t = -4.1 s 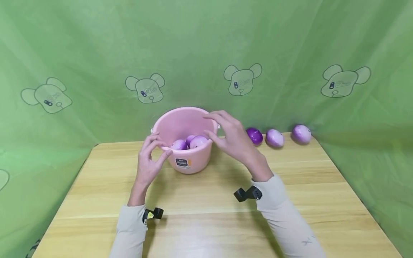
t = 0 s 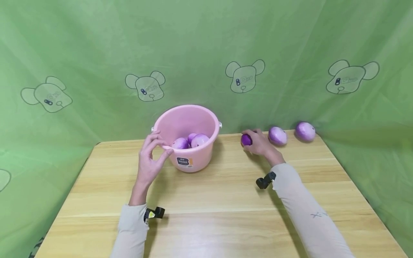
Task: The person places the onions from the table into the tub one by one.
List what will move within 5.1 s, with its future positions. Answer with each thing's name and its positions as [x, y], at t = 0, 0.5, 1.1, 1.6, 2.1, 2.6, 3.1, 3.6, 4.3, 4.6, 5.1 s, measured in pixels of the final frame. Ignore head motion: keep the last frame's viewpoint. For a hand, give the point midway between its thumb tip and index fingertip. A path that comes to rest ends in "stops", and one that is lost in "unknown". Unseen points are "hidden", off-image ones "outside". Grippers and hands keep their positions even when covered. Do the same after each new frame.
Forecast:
dark purple onion: [249, 139] [248, 140] [249, 138] [249, 135] [249, 131] [249, 129] [247, 126] [245, 124] [242, 123] [240, 123] [235, 123]
right hand: [252, 139] [252, 140] [253, 137] [253, 133] [253, 130] [253, 128] [250, 126] [248, 124] [244, 124] [242, 124] [238, 124]

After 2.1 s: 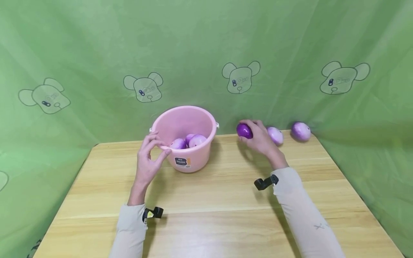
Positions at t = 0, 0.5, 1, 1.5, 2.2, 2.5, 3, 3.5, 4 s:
dark purple onion: [246, 130] [245, 129] [244, 126] [242, 123] [238, 122] [236, 122] [232, 122] [224, 121] [216, 123]
right hand: [250, 130] [249, 128] [247, 126] [245, 124] [240, 124] [238, 124] [234, 124] [227, 123] [219, 124]

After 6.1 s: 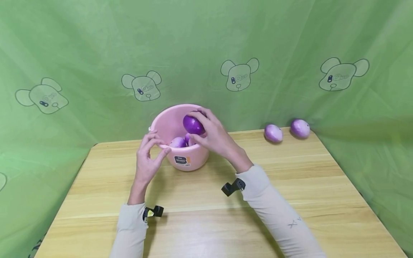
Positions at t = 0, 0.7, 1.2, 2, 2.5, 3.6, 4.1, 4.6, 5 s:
dark purple onion: [194, 124] [189, 124] [185, 128] stops
right hand: [198, 125] [194, 125] [193, 126] [206, 125] [221, 123] [238, 122] [249, 119] [258, 117] [266, 116]

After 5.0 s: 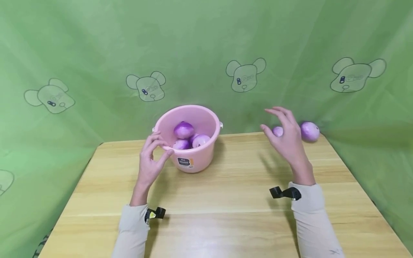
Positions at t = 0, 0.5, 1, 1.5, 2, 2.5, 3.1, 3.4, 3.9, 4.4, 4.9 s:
right hand: [272, 119] [279, 120] [278, 123] [280, 125] [279, 129] [280, 132] [279, 135] [280, 134] stops

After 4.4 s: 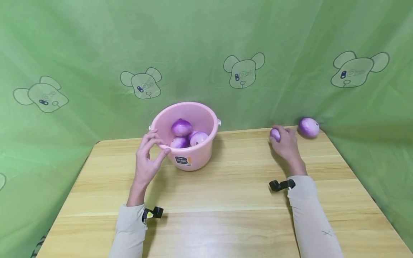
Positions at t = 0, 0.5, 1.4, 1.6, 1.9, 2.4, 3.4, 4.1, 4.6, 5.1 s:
pale purple onion: [277, 134] [279, 135] [273, 133] [271, 133] [270, 132] [269, 129] [262, 125] [255, 121] [248, 121] [239, 119]
right hand: [281, 132] [282, 132] [277, 130] [275, 129] [273, 129] [272, 126] [265, 124] [258, 119] [252, 121] [242, 120]

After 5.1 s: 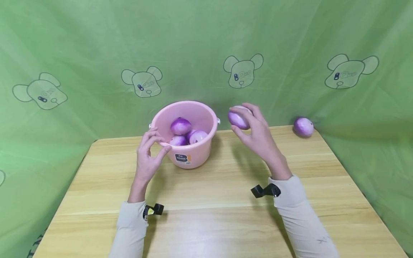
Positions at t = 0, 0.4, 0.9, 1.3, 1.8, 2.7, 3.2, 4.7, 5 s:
pale purple onion: [239, 118] [231, 117] [222, 119] [221, 118] [221, 119] [204, 117] [200, 125] [198, 138] [198, 138]
right hand: [241, 119] [232, 119] [224, 122] [223, 121] [223, 121] [208, 118] [205, 120] [243, 118] [255, 114]

